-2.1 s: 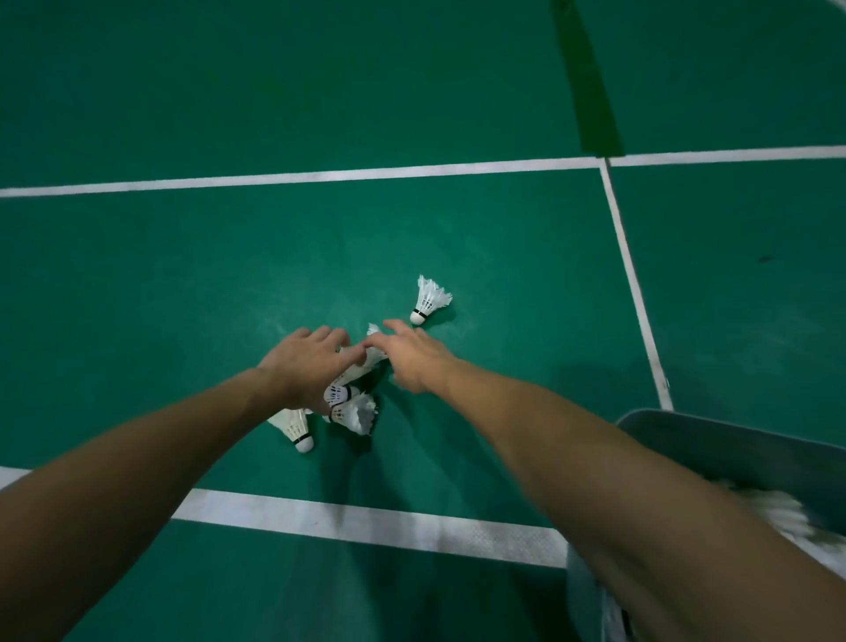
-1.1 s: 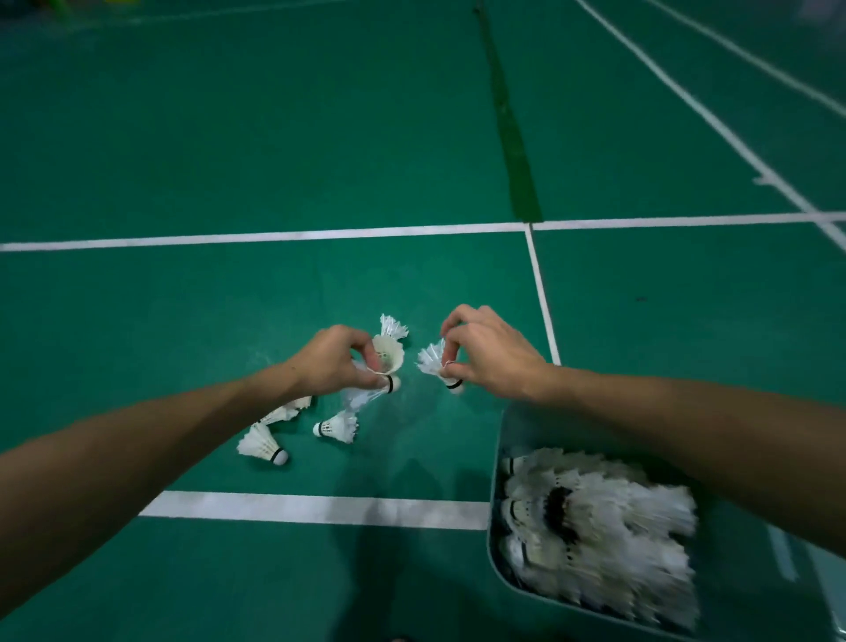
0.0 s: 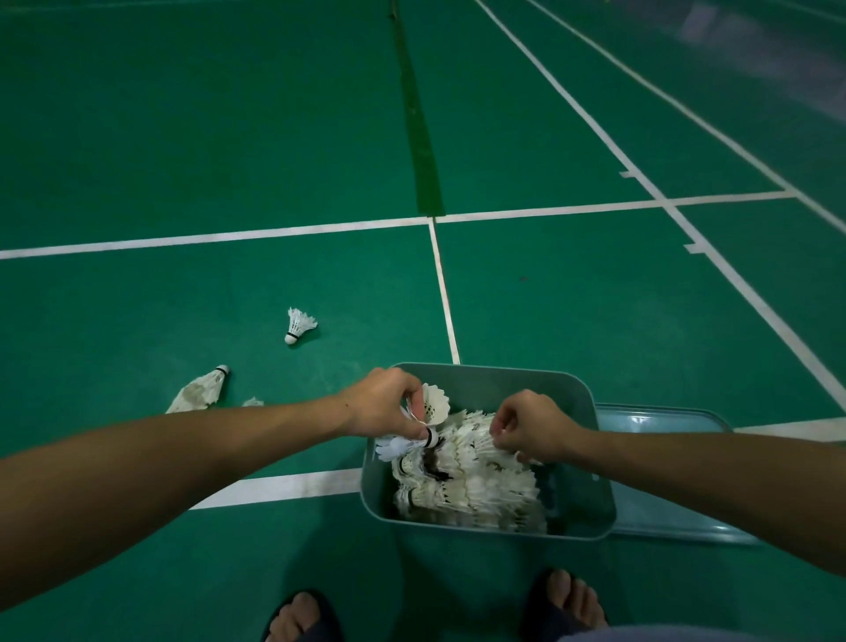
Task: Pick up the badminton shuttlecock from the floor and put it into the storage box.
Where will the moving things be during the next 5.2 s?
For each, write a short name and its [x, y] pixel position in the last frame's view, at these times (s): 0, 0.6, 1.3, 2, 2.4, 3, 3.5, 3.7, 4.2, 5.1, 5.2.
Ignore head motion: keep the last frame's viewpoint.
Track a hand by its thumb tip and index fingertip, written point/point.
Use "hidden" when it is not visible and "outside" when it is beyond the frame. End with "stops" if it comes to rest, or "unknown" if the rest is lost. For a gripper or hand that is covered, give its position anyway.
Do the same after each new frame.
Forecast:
cream feather shuttlecock: [431, 404] [435, 411] [509, 396] [516, 446] hidden hidden hidden hidden hidden hidden hidden
bluish-white shuttlecock: [400, 443] [401, 449] [411, 446] [412, 449] [430, 426] [465, 419] [533, 404] [543, 427] [527, 451] [505, 450] hidden
left hand: [428, 435]/[417, 417] [431, 442]/[421, 424] [432, 431]/[436, 406] [428, 430]/[441, 423] [430, 404]/[455, 387] [462, 408]/[457, 382] [462, 422]/[457, 405] [441, 446]/[435, 422] [454, 448]/[437, 438] [416, 406]/[411, 413] [387, 398]/[379, 408]
right hand: [501, 441]/[502, 442] [482, 439]/[487, 427] [518, 393]/[527, 399] [515, 456]/[524, 462] [505, 418]/[518, 431] [478, 423]/[477, 441] [538, 396]/[547, 400] [553, 419]/[560, 425] [526, 453]/[532, 454] [492, 416]/[497, 410] [459, 416]/[463, 413]

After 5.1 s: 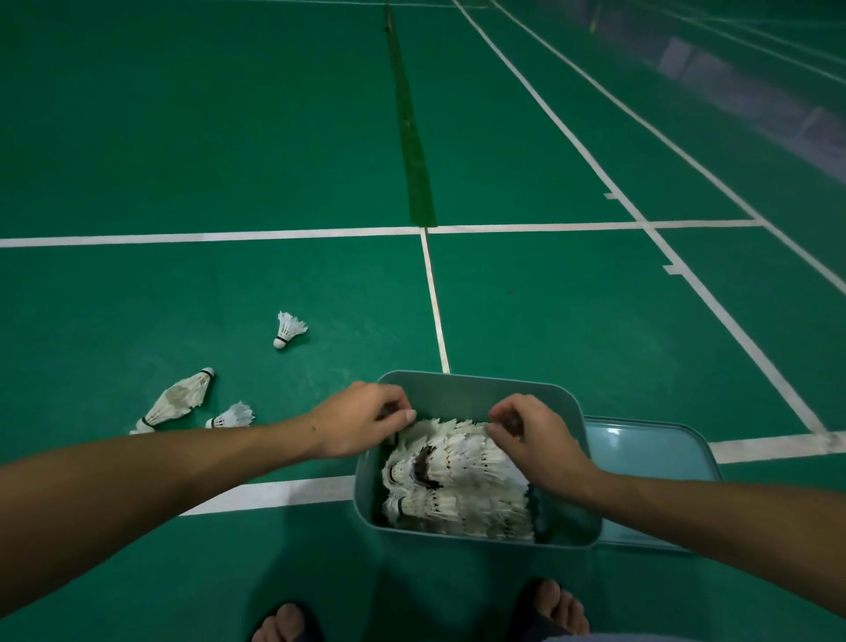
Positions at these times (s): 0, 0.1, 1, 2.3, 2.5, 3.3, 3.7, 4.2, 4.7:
white feather shuttlecock: [231, 418] [231, 418] [218, 419] [338, 410] [408, 437] [406, 503] hidden hidden hidden
cream feather shuttlecock: [140, 429] [140, 429] [146, 446] [268, 441] [330, 454] [376, 427] [377, 439] [403, 474] [391, 439]
cream feather shuttlecock: [165, 408] [165, 408] [165, 408] [297, 380] [354, 392] [393, 373] [399, 385] [428, 422] [447, 501]
left hand: [414, 414]/[408, 421] [385, 406]/[376, 416] [155, 446]/[140, 408] [290, 405]/[286, 402] [347, 414]/[343, 413] [389, 396]/[386, 395] [396, 407]/[392, 406] [422, 437]/[422, 427] [395, 427]/[392, 408]
right hand: [488, 426]/[492, 420] [456, 425]/[459, 423] [223, 423]/[219, 415] [348, 398]/[344, 399] [420, 417]/[423, 422] [405, 515]/[397, 510] [428, 421]/[427, 416] [436, 443]/[436, 432] [460, 493]/[465, 502]

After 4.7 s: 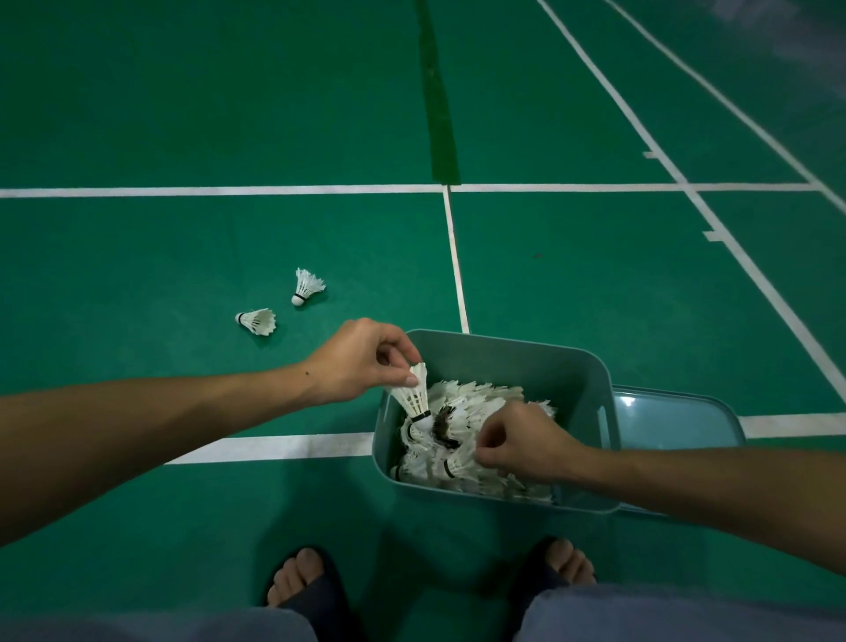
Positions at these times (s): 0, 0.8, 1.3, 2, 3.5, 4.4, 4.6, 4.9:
cream feather shuttlecock: [412, 394] [421, 405] [460, 427] [466, 464] hidden hidden hidden hidden
cream feather shuttlecock: [256, 322] [256, 322] [256, 322] [256, 322] [260, 321] [394, 300] [439, 358] [444, 423]
white feather shuttlecock: [307, 286] [307, 286] [307, 286] [307, 286] [304, 285] [446, 306] [483, 371] [506, 458]
left hand: [416, 384]/[413, 365] [419, 402]/[417, 396] [457, 409]/[460, 401] [450, 457]/[427, 453] [245, 332]/[260, 304] [391, 329]/[391, 284] [435, 389]/[440, 330] [445, 449]/[454, 398]
right hand: [480, 452]/[485, 461] [444, 467]/[456, 479] [464, 421]/[477, 418] [469, 476]/[482, 487] [317, 295]/[307, 289] [460, 297]/[451, 302] [491, 358]/[482, 361] [527, 448]/[518, 448]

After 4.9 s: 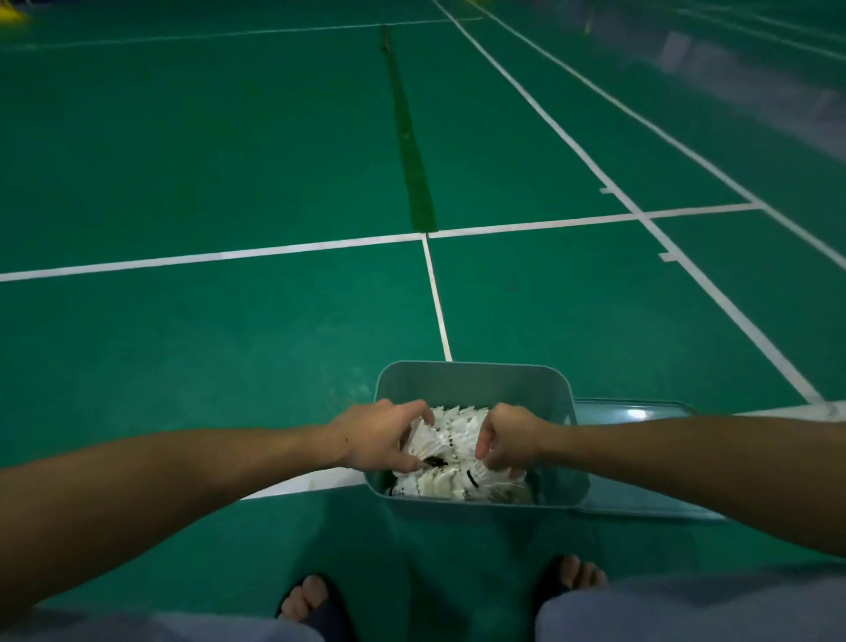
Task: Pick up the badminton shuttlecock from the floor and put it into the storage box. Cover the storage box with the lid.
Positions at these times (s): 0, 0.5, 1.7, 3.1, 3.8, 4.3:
cream feather shuttlecock: [423, 439] [411, 445] [460, 424] hidden hidden hidden
white feather shuttlecock: [486, 470] [467, 482] hidden hidden hidden hidden
left hand: [424, 461]/[430, 417] [415, 468]/[418, 417] [464, 449]/[456, 415] [514, 435]/[499, 441] [658, 459]/[602, 459] [659, 457]/[586, 449]
right hand: [499, 456]/[492, 457] [481, 487]/[477, 480] [465, 432]/[476, 429] [543, 463]/[543, 459] [679, 467]/[701, 468] [688, 465]/[713, 466]

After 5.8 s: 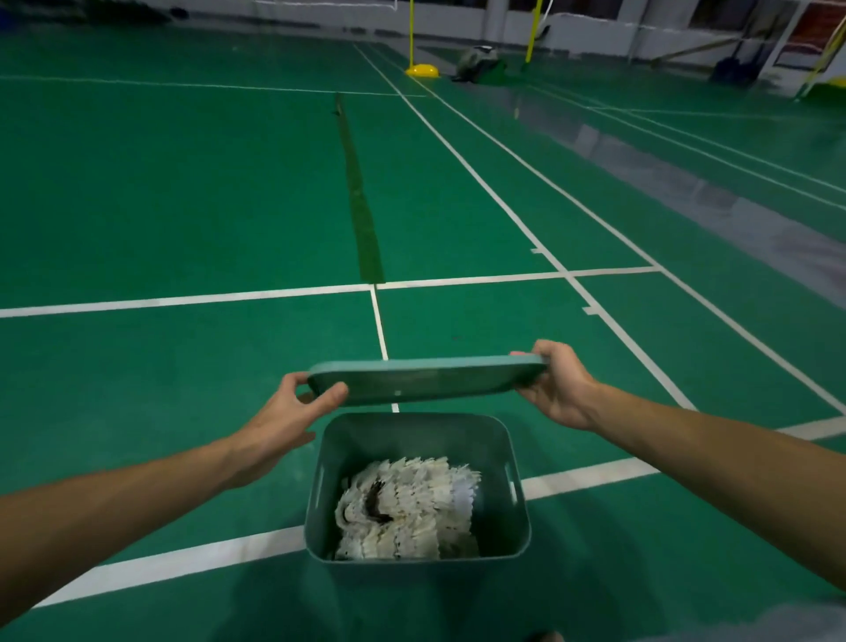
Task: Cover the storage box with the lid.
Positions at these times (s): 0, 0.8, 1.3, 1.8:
teal plastic box lid: [426, 377] [418, 487] stops
left hand: [343, 381]/[325, 374] [339, 517]/[324, 445] [335, 508]/[326, 447] [340, 503]/[329, 450]
right hand: [525, 360]/[510, 361] [492, 490]/[503, 433] [492, 490]/[496, 437] [479, 479]/[489, 429]

